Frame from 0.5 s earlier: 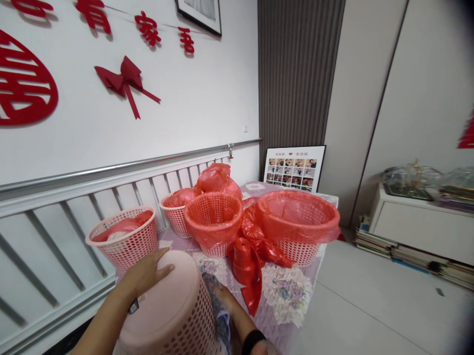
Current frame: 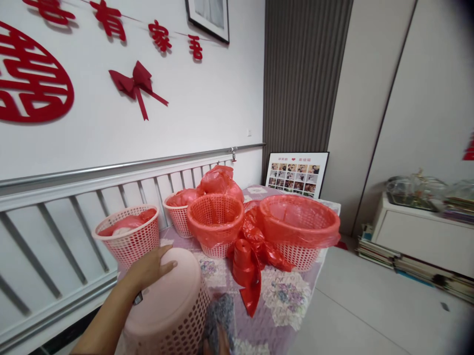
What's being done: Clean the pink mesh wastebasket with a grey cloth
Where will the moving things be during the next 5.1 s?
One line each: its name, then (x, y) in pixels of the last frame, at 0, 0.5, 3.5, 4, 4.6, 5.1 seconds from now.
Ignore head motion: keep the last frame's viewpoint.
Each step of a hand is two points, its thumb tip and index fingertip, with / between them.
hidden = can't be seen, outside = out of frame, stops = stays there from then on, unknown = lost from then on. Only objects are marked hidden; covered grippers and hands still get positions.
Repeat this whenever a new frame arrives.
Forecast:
grey cloth: (210, 291) (201, 272) (220, 308) (201, 289) (202, 275) (221, 313)
left hand: (175, 260)/(171, 245) (175, 260)/(174, 245) (160, 275)/(151, 254) (167, 273)/(162, 255) (169, 274)/(168, 254) (171, 276)/(169, 254)

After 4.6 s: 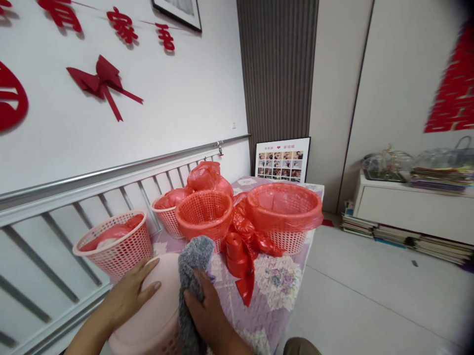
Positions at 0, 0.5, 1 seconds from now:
grey cloth: (193, 276) (217, 308) (192, 281)
right hand: (185, 290)/(190, 269) (212, 297)/(209, 291) (180, 328)/(182, 289)

